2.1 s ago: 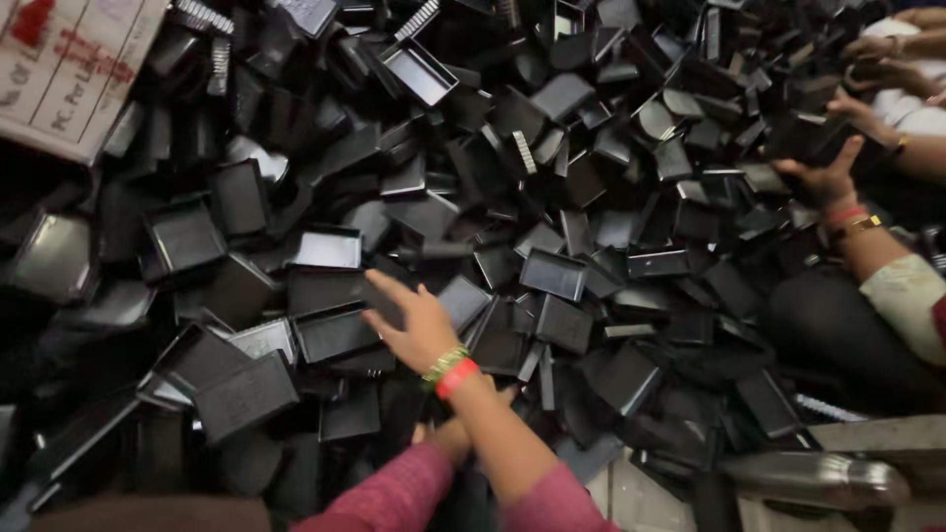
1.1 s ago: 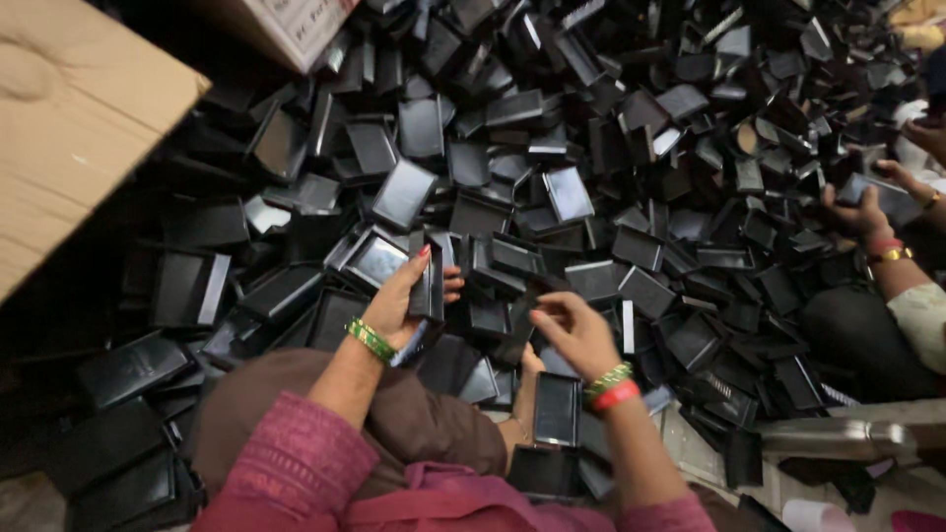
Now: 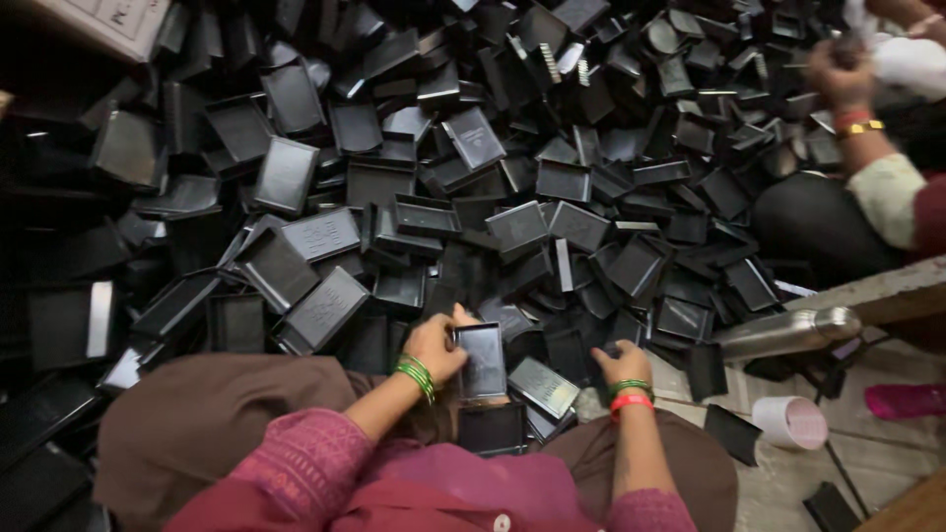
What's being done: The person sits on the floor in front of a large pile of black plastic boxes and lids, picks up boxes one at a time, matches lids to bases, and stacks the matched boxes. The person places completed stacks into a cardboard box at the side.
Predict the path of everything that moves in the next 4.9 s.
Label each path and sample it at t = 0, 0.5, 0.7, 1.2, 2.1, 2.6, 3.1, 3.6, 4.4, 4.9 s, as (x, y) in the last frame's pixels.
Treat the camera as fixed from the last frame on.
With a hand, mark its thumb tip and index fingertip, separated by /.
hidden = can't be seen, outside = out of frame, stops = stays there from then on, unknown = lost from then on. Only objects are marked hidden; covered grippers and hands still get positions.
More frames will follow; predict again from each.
black plastic box tray: (480, 362) (451, 341) (412, 327) (359, 285) (378, 293) (379, 292) (414, 269) (478, 339) (448, 419) (448, 419)
black plastic lid: hidden hidden (481, 244) (532, 259) (461, 280) (390, 289) (421, 260) (485, 337) (448, 417) (448, 417)
black plastic box base: hidden hidden hidden hidden hidden hidden hidden hidden (400, 273) (421, 284)
left hand: (462, 347)/(454, 328) (423, 314)/(435, 319) (396, 293)/(430, 290) (354, 245)/(387, 254) (368, 244)/(397, 239) (373, 254)/(408, 244) (442, 281)/(429, 261) (413, 313)/(388, 259) (414, 289)/(378, 253) (433, 307)/(418, 262)
right hand: (585, 346)/(610, 339) (506, 272)/(536, 232) (477, 240)/(491, 215) (570, 240)/(593, 231) (477, 262)/(472, 242) (398, 267)/(401, 246) (454, 249)/(453, 236) (506, 287)/(499, 308) (533, 424)/(528, 401) (588, 345)/(599, 332)

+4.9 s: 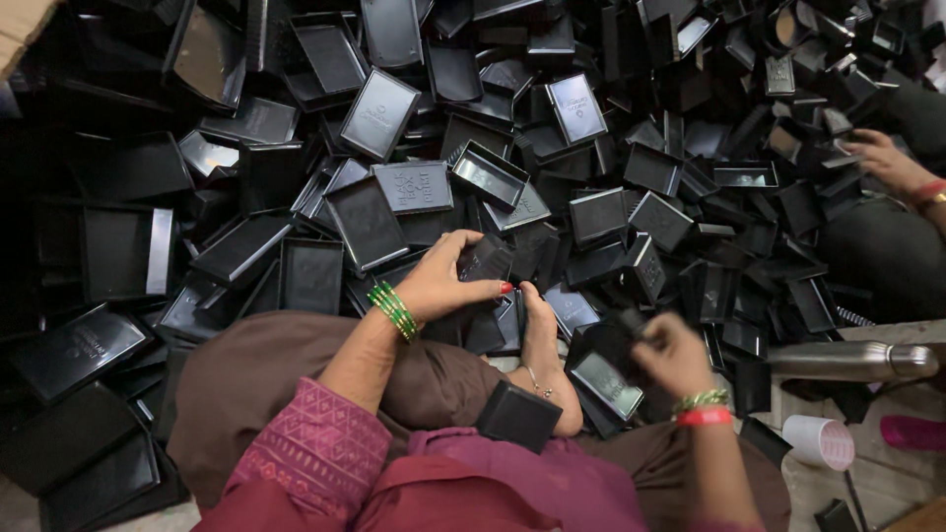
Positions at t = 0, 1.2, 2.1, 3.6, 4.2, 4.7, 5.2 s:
black plastic box base: (488, 263) (490, 257) (513, 271) (501, 270) (502, 268) (530, 304) (554, 411)
black plastic lid: (627, 331) (517, 255) (522, 263) (510, 269) (512, 260) (536, 298) (554, 411)
left hand: (502, 291)/(483, 239) (490, 235)/(502, 225) (487, 246)/(501, 243) (485, 233)/(488, 216) (478, 238)/(488, 220) (537, 317)/(527, 294) (308, 234)/(253, 195)
right hand: (637, 348)/(650, 336) (511, 272)/(525, 232) (510, 281)/(523, 233) (500, 291)/(515, 224) (495, 270)/(511, 213) (569, 272)/(551, 279) (550, 285)/(548, 271)

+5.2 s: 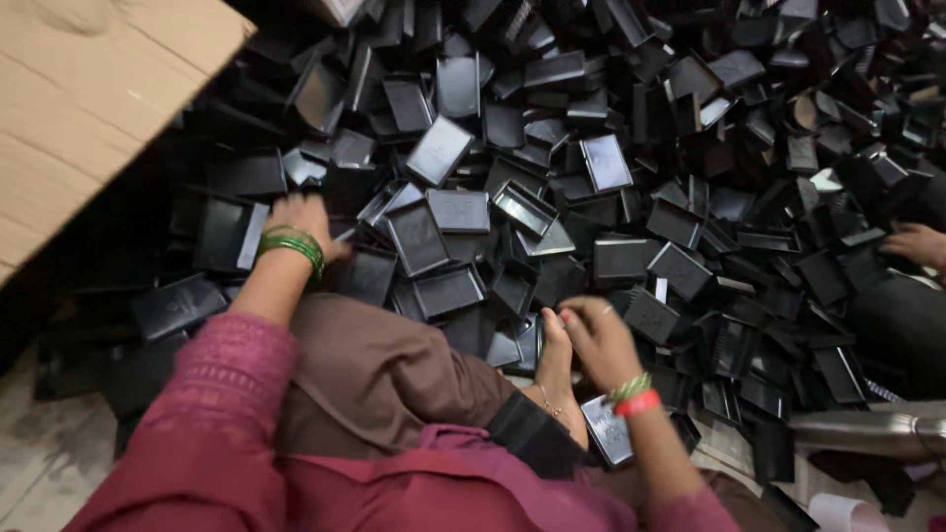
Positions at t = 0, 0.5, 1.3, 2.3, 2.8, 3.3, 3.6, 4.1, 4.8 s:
black ribbed box base: (322, 242) (329, 240) (490, 276) (583, 439) hidden hidden hidden hidden hidden
black plastic lid: (624, 260) (624, 260) (610, 256) (644, 423) (639, 396) (593, 344) (571, 356) (575, 354) (584, 365)
black ribbed box base: hidden (597, 351) (597, 351) (597, 351) (599, 364) (563, 344) (565, 350) (570, 350) (579, 364)
left hand: (362, 249)/(325, 211) (350, 251)/(307, 235) (491, 280)/(494, 257) (545, 471)/(551, 419) (583, 382)/(573, 356) (575, 305)/(551, 305) (562, 299)/(567, 302) (557, 296)/(570, 304) (594, 316)/(580, 296)
right hand: (570, 319)/(570, 307) (595, 310)/(635, 249) (601, 282)/(618, 234) (649, 425)/(641, 395) (664, 379)/(641, 366) (599, 330)/(589, 315) (573, 335)/(582, 308) (576, 334)/(581, 304) (608, 333)/(577, 310)

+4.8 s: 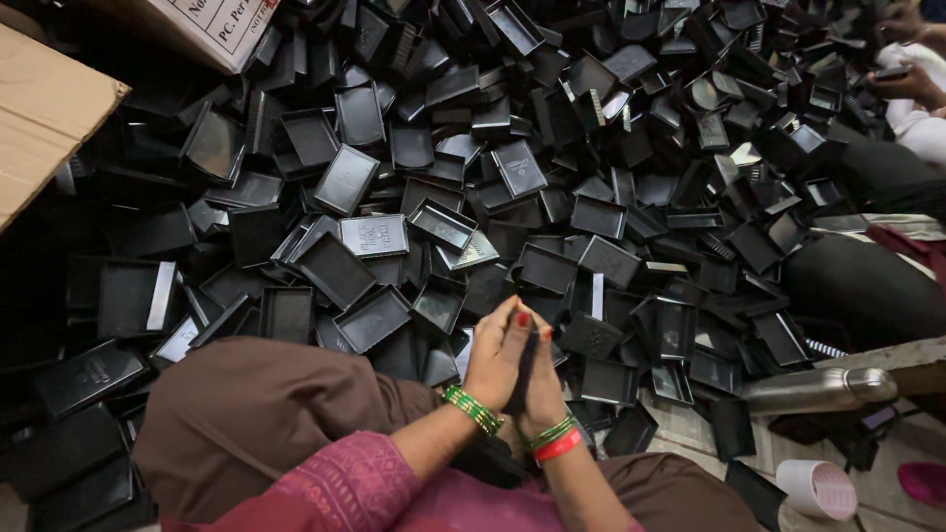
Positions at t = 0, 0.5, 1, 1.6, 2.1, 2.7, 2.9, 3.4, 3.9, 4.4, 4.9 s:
black plastic lid: (525, 369) (436, 424) (395, 443) stops
black ribbed box base: (520, 369) (434, 424) (408, 454) (408, 454) (408, 454) (408, 454) (408, 454) (408, 454) hidden hidden hidden
black ribbed box base: hidden hidden hidden (556, 422) (514, 366) (433, 332) (437, 341) (456, 359) (502, 355) (515, 370) (520, 365)
black plastic box half: hidden hidden (536, 417) (574, 406) (587, 399) (506, 463) (540, 472) hidden hidden hidden hidden
black plastic lid: hidden hidden hidden hidden hidden hidden hidden (595, 393) (527, 361) (522, 367) (526, 361)
left hand: (527, 320)/(517, 301) (433, 434)/(418, 396) (504, 389)/(491, 349) (555, 455)/(545, 413) (531, 346)/(526, 341) (433, 307)/(459, 303) (445, 320)/(469, 327) (469, 328)/(481, 335) (496, 322)/(506, 309) (499, 336)/(504, 316) (528, 382)/(508, 357)
right hand: (547, 334)/(517, 315) (439, 407)/(456, 387) (520, 443)/(547, 370) (567, 405)/(567, 370) (604, 392)/(573, 356) (499, 432)/(501, 409) (546, 413)/(546, 395) (593, 400)/(610, 397) (542, 350)/(535, 325) (526, 345)/(527, 314) (552, 356)/(532, 342)

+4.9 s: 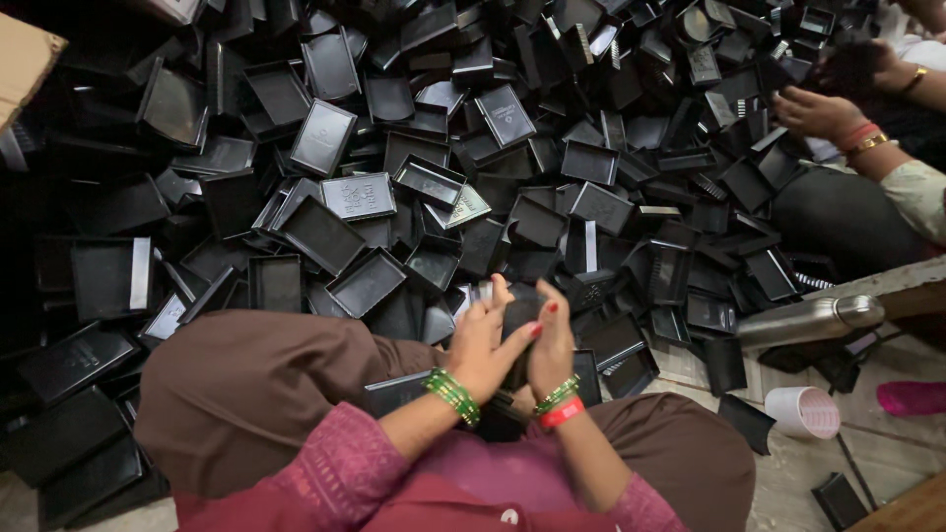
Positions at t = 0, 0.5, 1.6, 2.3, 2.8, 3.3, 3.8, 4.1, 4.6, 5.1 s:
black ribbed box base: (519, 318) (520, 398) hidden hidden hidden hidden hidden hidden hidden hidden
black plastic lid: (525, 313) (523, 398) hidden hidden hidden hidden hidden hidden hidden hidden
closed black plastic box: hidden hidden (562, 310) (561, 315) (496, 329) (519, 365) (480, 422) (480, 422) hidden hidden
black ribbed box base: hidden hidden hidden hidden (527, 277) (527, 277) (535, 277) (533, 256) (502, 474) (532, 297)
black plastic lid: hidden hidden hidden hidden hidden hidden hidden (552, 315) (569, 271) (549, 299)
left hand: (528, 334)/(507, 312) (503, 310)/(490, 305) (553, 306)/(551, 282) (551, 313)/(550, 291) (501, 289)/(485, 299) (513, 313)/(486, 314) (535, 301)/(535, 252) (556, 288)/(514, 244) (490, 515)/(513, 444) (534, 285)/(529, 268)
right hand: (550, 306)/(530, 294) (529, 349)/(532, 342) (576, 292)/(569, 257) (576, 297)/(576, 257) (518, 326)/(510, 308) (535, 367)/(536, 364) (560, 337)/(563, 327) (550, 312)/(557, 301) (574, 273)/(586, 277) (543, 323)/(567, 274)

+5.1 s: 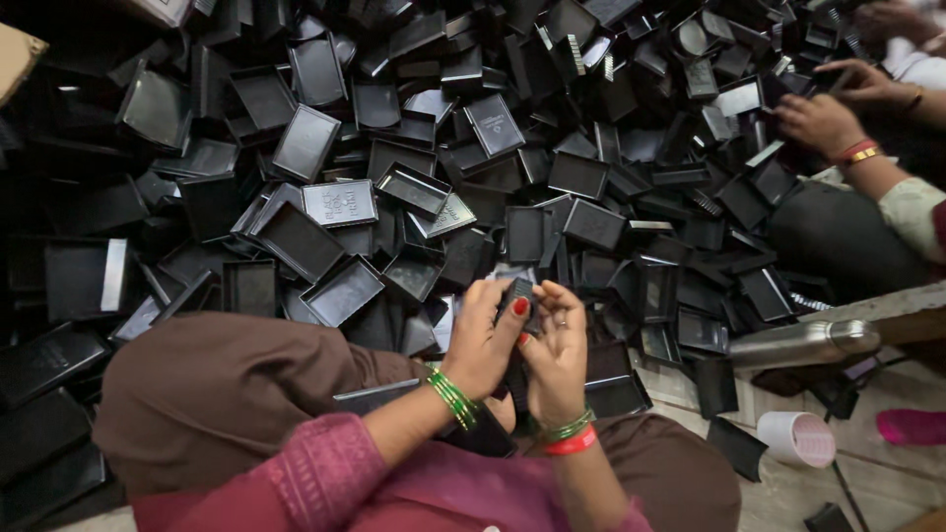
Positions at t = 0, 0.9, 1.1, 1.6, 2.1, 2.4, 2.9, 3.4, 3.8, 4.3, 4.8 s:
black ribbed box base: (511, 310) (516, 342) (518, 337) (522, 311) (517, 354) (492, 354) (469, 429) hidden hidden hidden hidden
black plastic lid: (532, 313) (522, 338) (525, 330) (530, 312) (522, 351) (496, 351) (469, 429) hidden hidden hidden hidden
black plastic box half: hidden hidden hidden hidden hidden hidden (526, 305) (559, 336) (656, 316) (617, 319) (567, 335)
left hand: (515, 298)/(513, 281) (506, 307)/(511, 299) (508, 307)/(509, 296) (509, 305)/(520, 283) (510, 337)/(499, 338) (487, 343)/(466, 344) (475, 300)/(450, 292) (546, 272)/(530, 253) (566, 328)/(558, 317) (543, 311)/(531, 287) (548, 354)/(543, 347)
right hand: (524, 338)/(551, 288) (525, 317)/(532, 284) (527, 325)/(545, 291) (533, 328)/(539, 283) (547, 313)/(531, 326) (522, 314)/(506, 323) (536, 316)/(549, 293) (546, 351)/(573, 327) (648, 314)/(665, 309) (610, 315)/(625, 304) (560, 334)/(582, 336)

